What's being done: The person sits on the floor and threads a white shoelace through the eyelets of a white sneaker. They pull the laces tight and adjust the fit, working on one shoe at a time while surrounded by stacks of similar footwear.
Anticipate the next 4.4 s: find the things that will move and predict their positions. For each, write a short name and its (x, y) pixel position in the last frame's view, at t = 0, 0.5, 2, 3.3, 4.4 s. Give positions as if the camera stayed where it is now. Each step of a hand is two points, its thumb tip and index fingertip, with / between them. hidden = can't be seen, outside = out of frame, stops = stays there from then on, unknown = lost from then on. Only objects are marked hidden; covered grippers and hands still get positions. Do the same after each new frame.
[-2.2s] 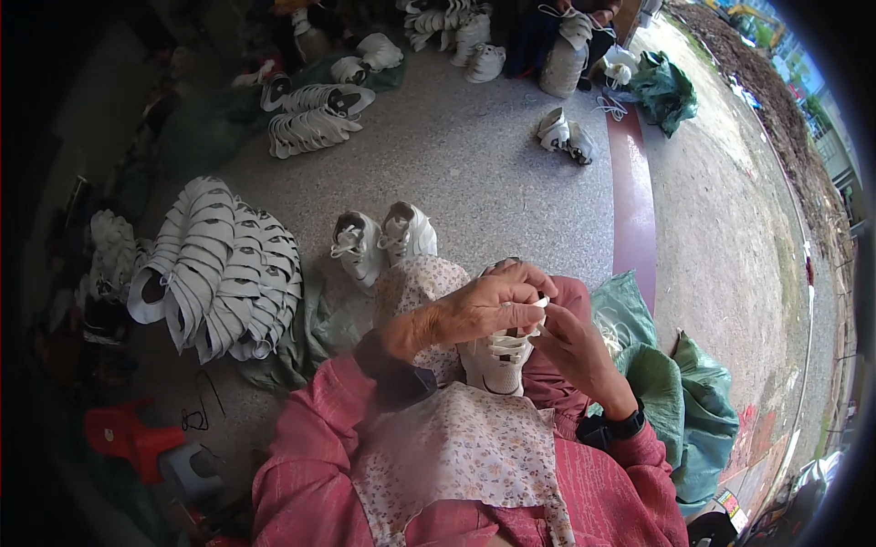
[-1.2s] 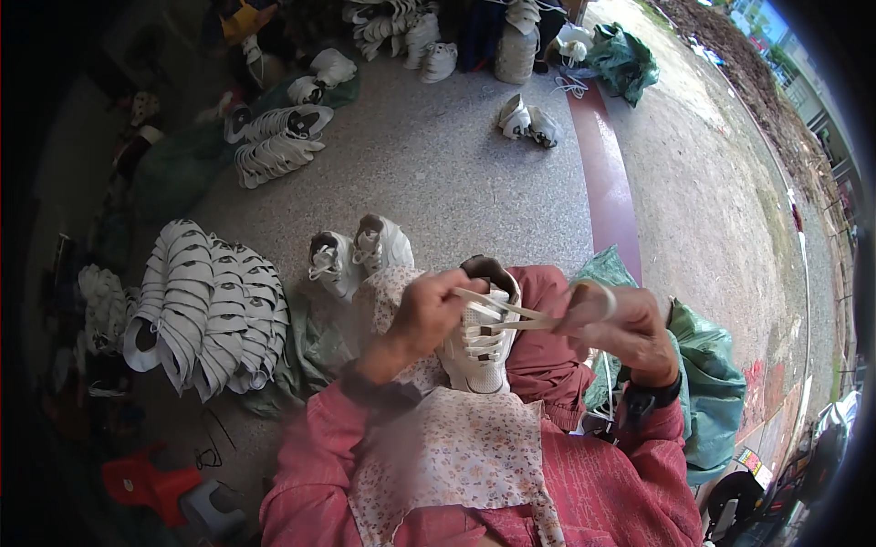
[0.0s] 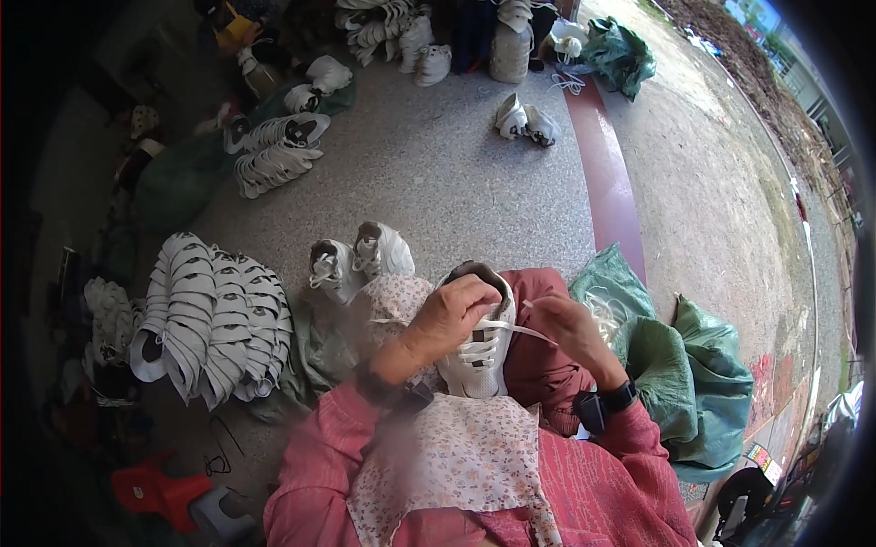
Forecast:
white shoelace: (500, 327) (494, 330) (469, 323) (492, 332) (495, 333)
left hand: (493, 309)/(496, 299) (495, 317)/(499, 309) (369, 260)/(363, 250) (489, 315)/(484, 311) (491, 320)/(492, 313)
right hand: (535, 313)/(529, 311) (522, 323)/(519, 325) (517, 308)/(507, 289) (530, 323)/(523, 321) (514, 324)/(517, 315)

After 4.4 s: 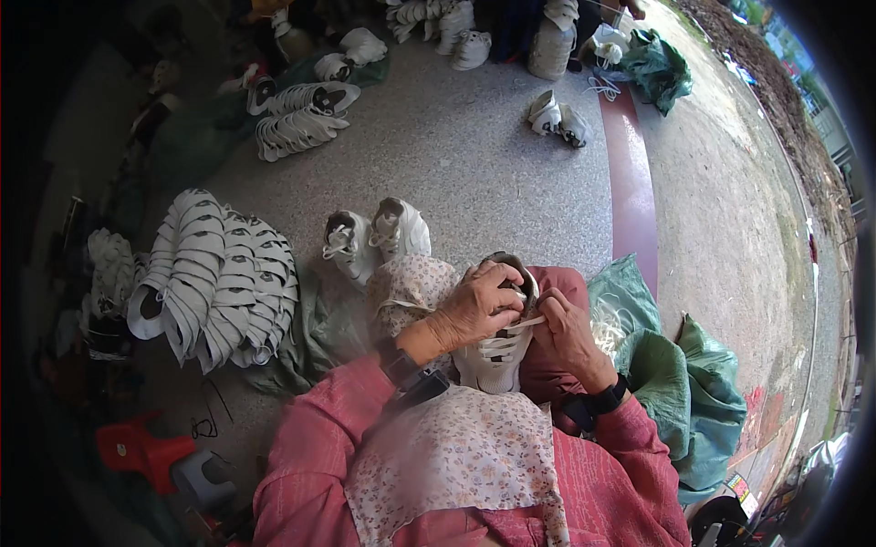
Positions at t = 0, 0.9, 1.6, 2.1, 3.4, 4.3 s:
white shoelace: (515, 328) (480, 316) (454, 324) (443, 338) (466, 340) (496, 344)
left hand: (513, 314)/(515, 308) (425, 315)/(447, 318) (290, 325)/(321, 335) (273, 372)/(304, 385) (414, 298)/(426, 312) (477, 321)/(476, 331)
right hand: (534, 321)/(539, 312) (562, 313)/(550, 292) (532, 310)/(521, 298) (521, 320)/(509, 313) (496, 316)/(494, 316) (501, 319)/(493, 317)

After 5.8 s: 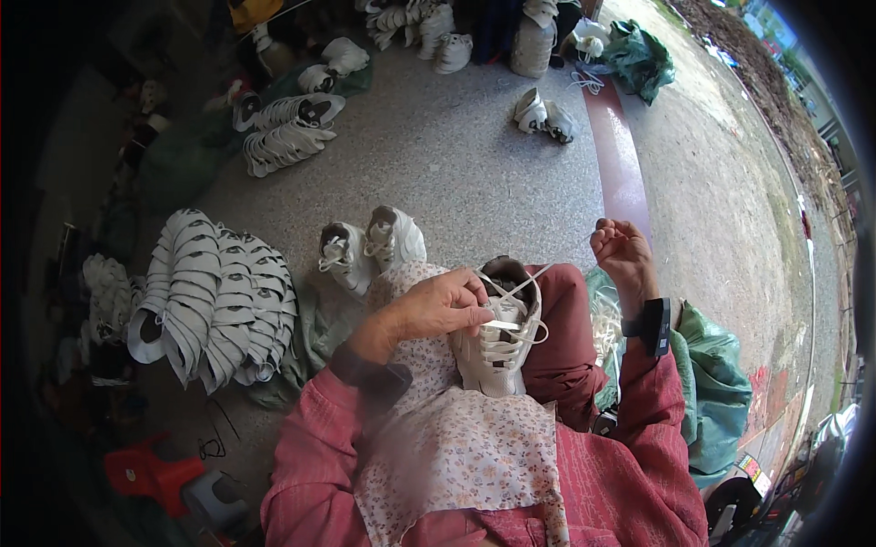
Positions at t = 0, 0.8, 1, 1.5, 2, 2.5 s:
white shoelace: (509, 323) (499, 334) (496, 336) (497, 324) (499, 316) (506, 331)
left hand: (490, 324)/(474, 329) (477, 354)/(462, 343) (464, 366)/(449, 351) (470, 350)/(466, 335) (481, 305)/(490, 295) (493, 325)/(493, 301)
right hand: (616, 220)/(615, 221) (520, 306)/(523, 309) (518, 309)/(519, 307) (538, 336)/(531, 329) (555, 279)/(542, 284) (533, 293)/(518, 279)

